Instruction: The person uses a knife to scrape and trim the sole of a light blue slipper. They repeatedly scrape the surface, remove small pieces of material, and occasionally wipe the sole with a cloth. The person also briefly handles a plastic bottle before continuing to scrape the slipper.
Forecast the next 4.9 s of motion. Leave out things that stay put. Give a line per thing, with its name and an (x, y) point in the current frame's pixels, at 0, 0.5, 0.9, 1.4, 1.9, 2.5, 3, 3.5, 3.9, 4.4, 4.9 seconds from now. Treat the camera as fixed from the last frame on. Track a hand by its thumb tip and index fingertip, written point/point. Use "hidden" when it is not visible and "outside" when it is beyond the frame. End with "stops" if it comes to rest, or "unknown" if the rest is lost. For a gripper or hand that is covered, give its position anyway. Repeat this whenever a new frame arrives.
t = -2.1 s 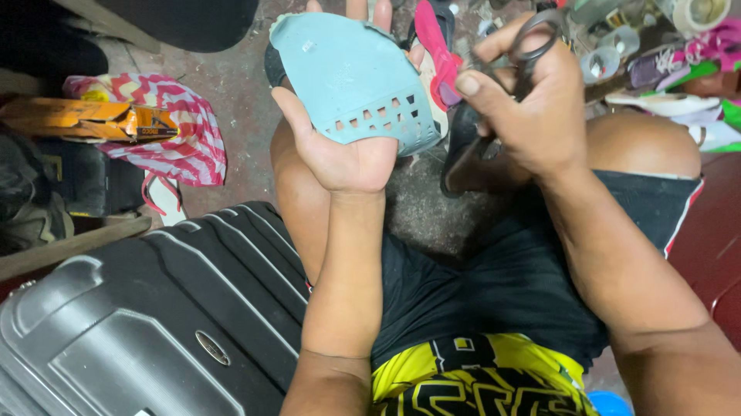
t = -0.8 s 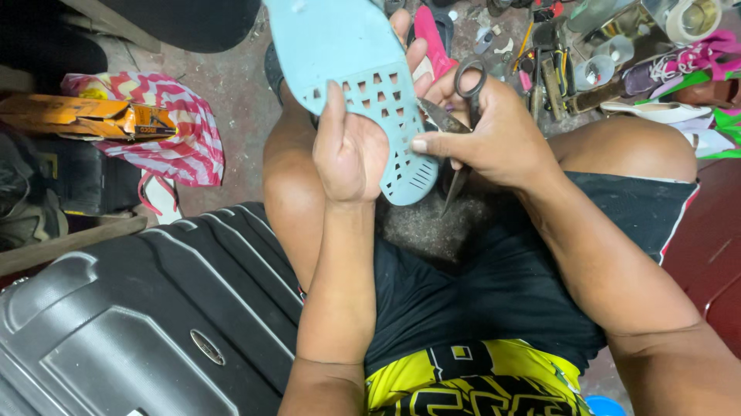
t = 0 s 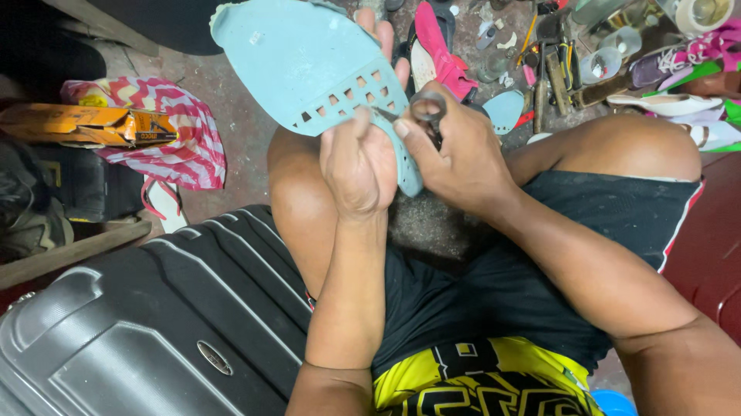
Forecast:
light blue perforated slipper sole: (322, 72) (342, 57) (348, 65) (343, 71) (342, 72) (356, 76) (344, 76) (345, 67) (352, 67) stops
dark metal scissors: (419, 117) (466, 93) (442, 80) (421, 83) (429, 74) (432, 75) (427, 80) (457, 75) (422, 82) (417, 85) (406, 96)
left hand: (357, 105)/(349, 37) (358, 87)/(381, 58) (379, 90)/(389, 73) (384, 95)/(389, 75) (385, 97)/(393, 72) (380, 100)/(394, 75) (378, 101)/(388, 77) (360, 100)/(379, 69) (366, 101)/(397, 74) (359, 100)/(409, 77) (355, 102)/(408, 79)
right hand: (406, 125)/(418, 118) (420, 92)/(438, 72) (435, 83)/(451, 75) (419, 93)/(432, 85) (423, 81)/(436, 75) (420, 83)/(436, 79) (413, 87)/(429, 81) (435, 77)/(445, 78) (417, 88)/(432, 83) (409, 93)/(428, 88) (401, 107)/(418, 97)

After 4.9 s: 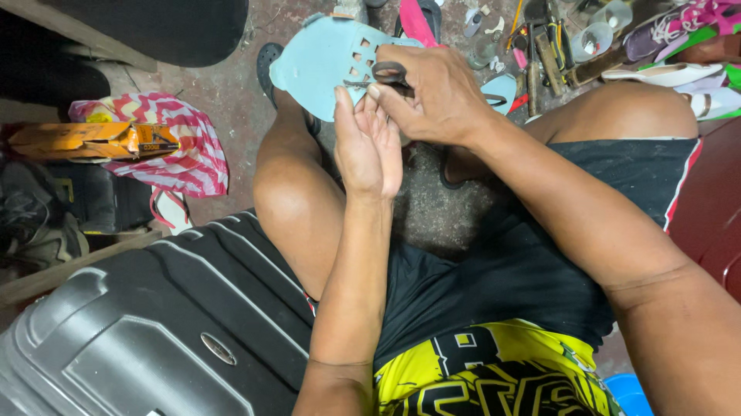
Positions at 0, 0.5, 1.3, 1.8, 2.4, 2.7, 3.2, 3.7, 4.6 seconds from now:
light blue perforated slipper sole: (333, 60) (343, 54) (339, 55) (354, 49) (334, 62) (333, 58) (338, 61) (330, 67) (345, 74)
dark metal scissors: (382, 80) (383, 83) (398, 58) (469, 39) (401, 58) (432, 51) (418, 52) (411, 56) (466, 71)
left hand: (335, 91)/(387, 66) (327, 90)/(379, 58) (334, 91)/(382, 55) (309, 90)/(351, 53) (346, 89)/(364, 63) (335, 88)/(361, 60) (351, 86)/(372, 64) (340, 81)/(363, 59) (281, 89)/(327, 36)
right hand: (378, 91)/(395, 80) (376, 92)/(389, 82) (389, 62)/(410, 58) (439, 16)/(444, 37) (391, 65)/(410, 63) (401, 55)/(419, 59) (395, 54)/(416, 57) (395, 58)/(415, 61) (419, 42)/(447, 56)

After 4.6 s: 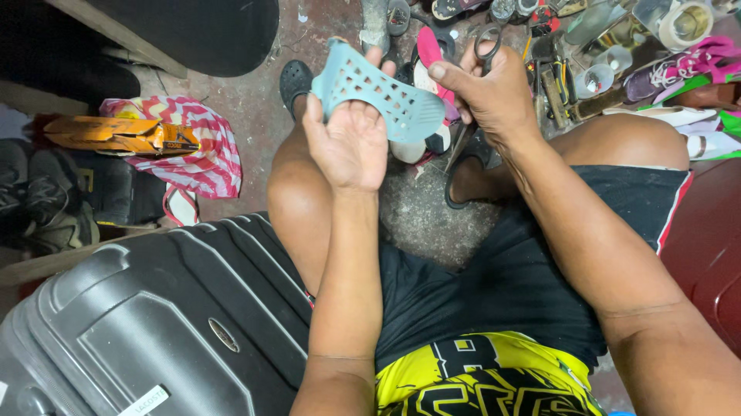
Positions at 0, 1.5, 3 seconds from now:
light blue perforated slipper sole: (368, 88) (375, 117) (384, 107)
dark metal scissors: (477, 92) (407, 106) (443, 96)
left hand: (310, 95)/(354, 54) (349, 101)/(372, 75) (331, 97)/(344, 82)
right hand: (437, 64)/(461, 78) (399, 110)/(412, 105) (414, 116)/(425, 98)

